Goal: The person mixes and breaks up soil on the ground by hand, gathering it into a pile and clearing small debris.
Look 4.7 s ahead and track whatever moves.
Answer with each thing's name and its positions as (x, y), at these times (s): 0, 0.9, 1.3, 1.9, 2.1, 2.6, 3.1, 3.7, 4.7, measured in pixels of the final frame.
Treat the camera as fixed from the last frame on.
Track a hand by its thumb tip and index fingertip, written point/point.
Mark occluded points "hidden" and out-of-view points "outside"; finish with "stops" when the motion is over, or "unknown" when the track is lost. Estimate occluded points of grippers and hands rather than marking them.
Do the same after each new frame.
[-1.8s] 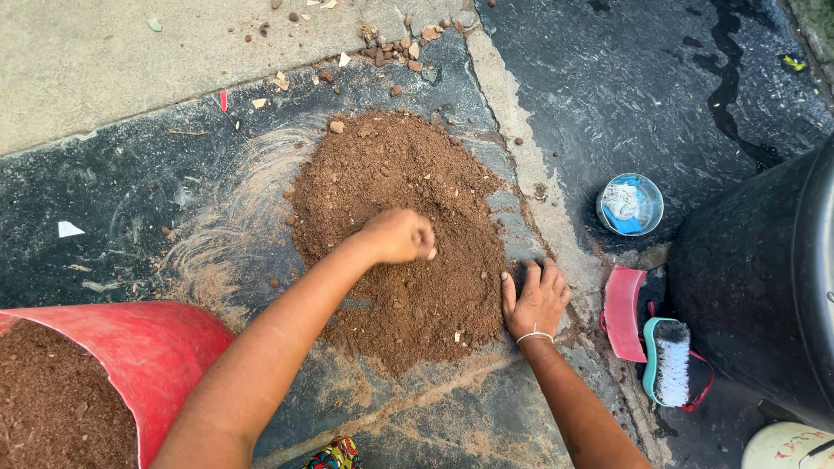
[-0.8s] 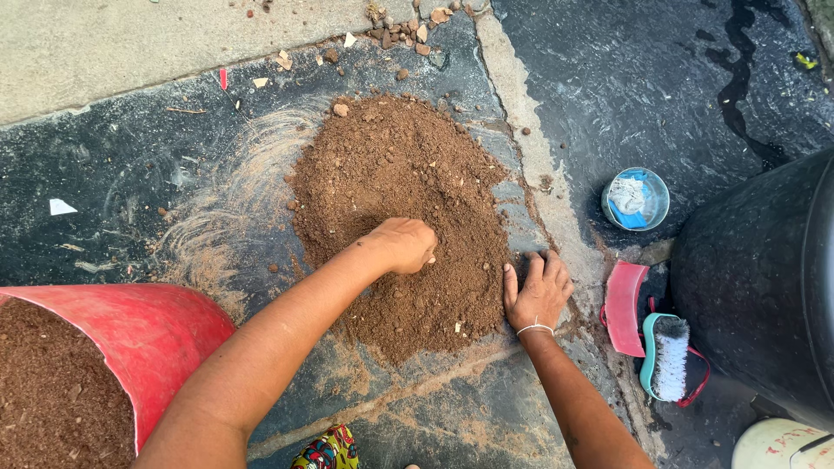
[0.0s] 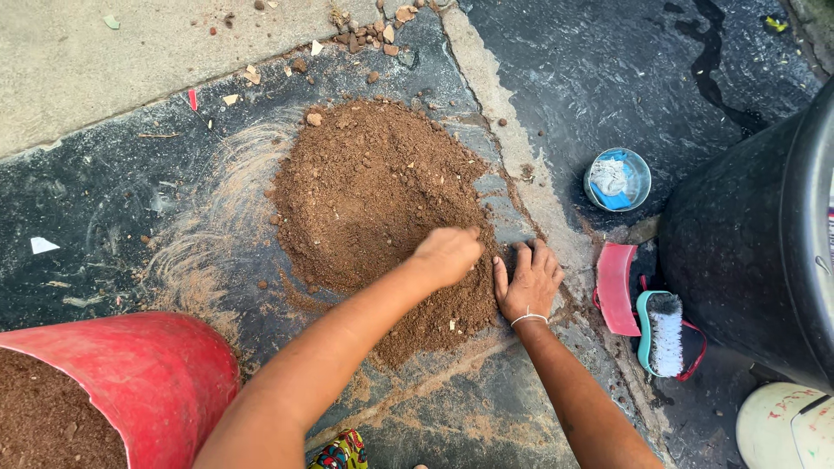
pile of brown soil: (382, 221) (388, 225) (391, 224) (395, 226) (394, 225) (395, 225) (394, 226) (401, 228) (393, 226)
left hand: (464, 257)/(472, 250) (409, 297)/(404, 298) (413, 323)/(402, 305) (418, 319)/(409, 302) (409, 315)/(405, 301) (411, 311)/(413, 304) (415, 308)/(412, 294) (308, 219)/(272, 214) (327, 273)/(309, 257)

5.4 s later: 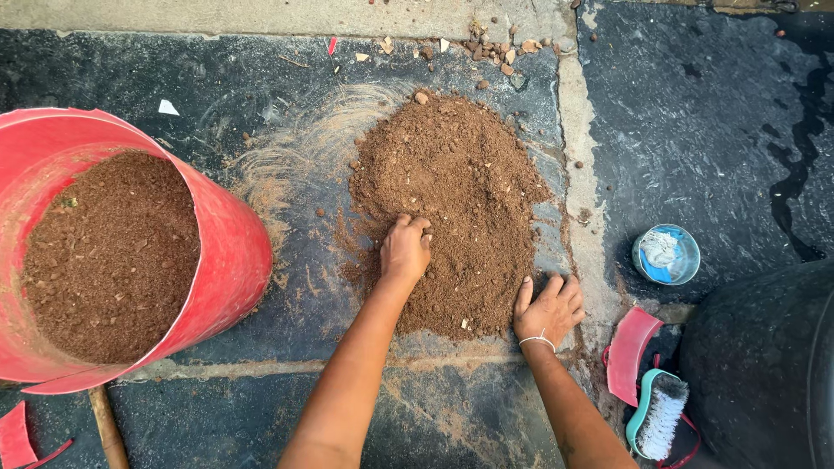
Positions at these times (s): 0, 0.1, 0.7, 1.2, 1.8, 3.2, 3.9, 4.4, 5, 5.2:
left hand: (425, 237)/(426, 226) (427, 236)/(425, 233) (422, 243)/(421, 239) (430, 266)/(430, 266) (342, 232)/(355, 232) (386, 99)/(358, 80) (436, 215)/(409, 195) (375, 282)/(390, 264) (369, 242)/(373, 227) (359, 256)/(364, 242)

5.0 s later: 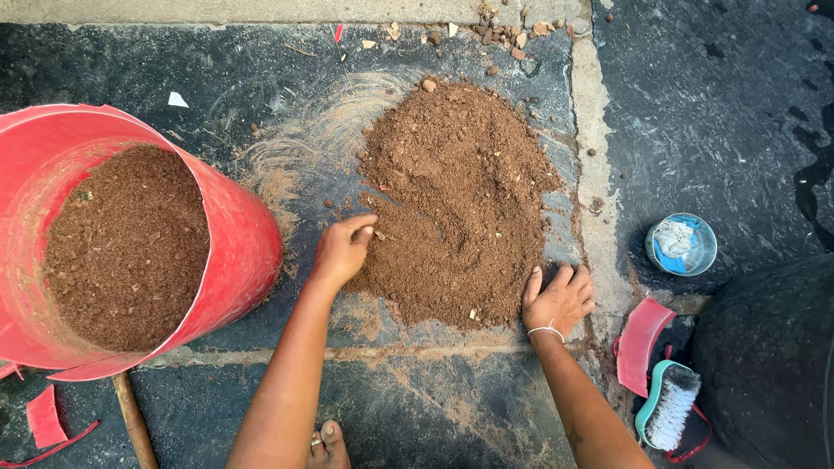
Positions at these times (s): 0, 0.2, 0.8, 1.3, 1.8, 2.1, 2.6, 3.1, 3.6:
left hand: (375, 230)/(379, 215) (365, 245)/(370, 231) (347, 148)/(333, 135) (458, 278)/(415, 229) (378, 333)/(310, 268) (376, 339)/(310, 269) stops
right hand: (536, 271)/(562, 267) (535, 270)/(562, 266) (536, 268)/(562, 263) (535, 269)/(560, 264) (531, 270)/(554, 266) (499, 257)/(524, 240) (402, 243)/(394, 236) (398, 232)/(396, 228) (379, 241)/(378, 238)

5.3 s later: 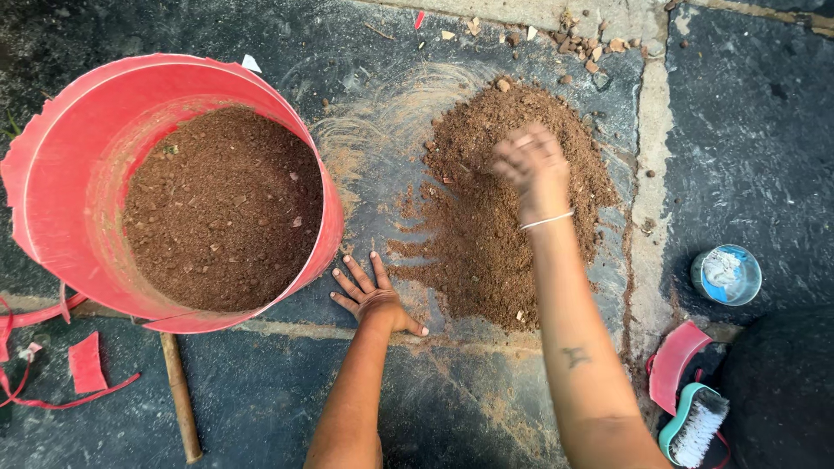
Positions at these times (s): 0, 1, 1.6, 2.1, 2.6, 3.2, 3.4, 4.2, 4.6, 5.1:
pile of brown soil: (512, 202) (514, 202) (508, 199) (509, 195) (502, 196) (500, 190) (505, 194) (503, 197) (501, 194) (511, 205)
left hand: (427, 332)/(368, 254) (426, 335)/(371, 254) (428, 339)/(383, 251) stops
right hand: (506, 159)/(496, 159) (461, 298)/(464, 294) (557, 305)/(591, 295) (466, 253)/(495, 230) (593, 287)/(631, 284) (500, 226)/(524, 206) (486, 249)/(496, 224) (425, 316)/(431, 277) (530, 290)/(534, 277) (443, 352)/(435, 326)

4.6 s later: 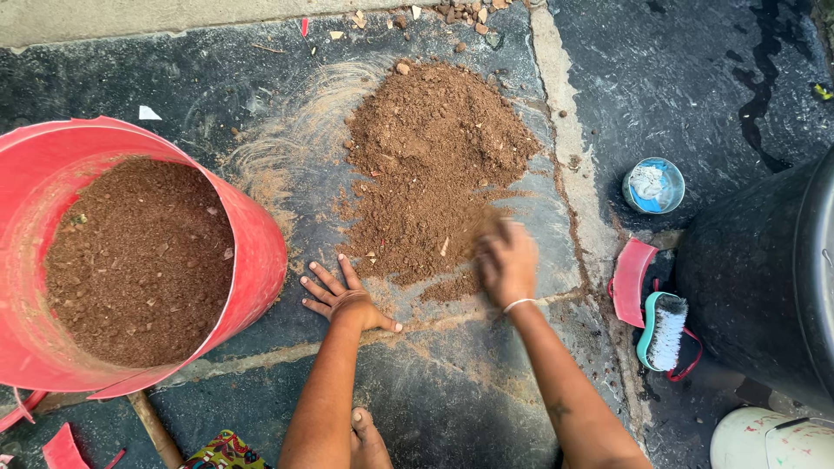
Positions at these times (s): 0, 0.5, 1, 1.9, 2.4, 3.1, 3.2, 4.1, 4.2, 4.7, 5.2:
right hand: (482, 254)/(482, 241) (417, 335)/(402, 313) (506, 248)/(512, 235) (520, 262)/(522, 253) (485, 259)/(486, 246) (510, 244)/(508, 248) (531, 234)/(531, 231) (542, 229)/(548, 224) (546, 226)/(551, 227) (550, 252)/(554, 250) (545, 238)/(545, 251)

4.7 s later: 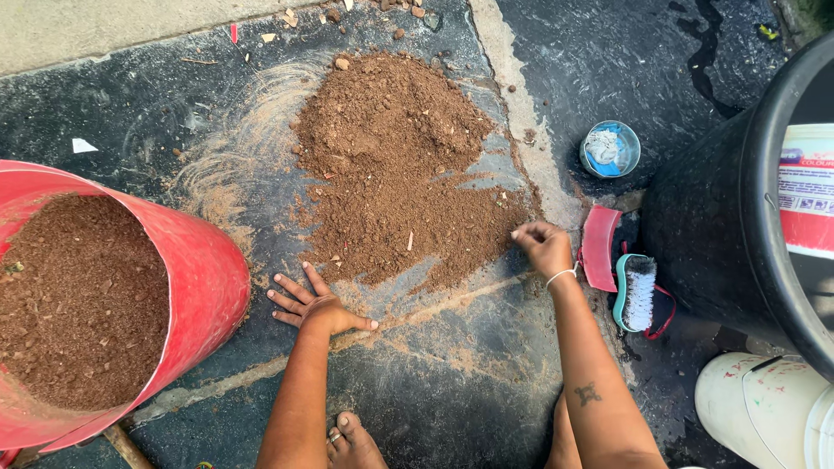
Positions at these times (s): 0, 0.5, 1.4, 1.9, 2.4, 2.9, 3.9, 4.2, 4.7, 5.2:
right hand: (514, 234)/(518, 232) (506, 222)/(508, 235) (430, 177)/(422, 170) (385, 201)/(384, 190) (381, 147)/(388, 134) (423, 263)/(415, 238) (374, 288)/(371, 250) (451, 265)/(443, 240) (444, 237)/(441, 229) (439, 229)/(441, 231)

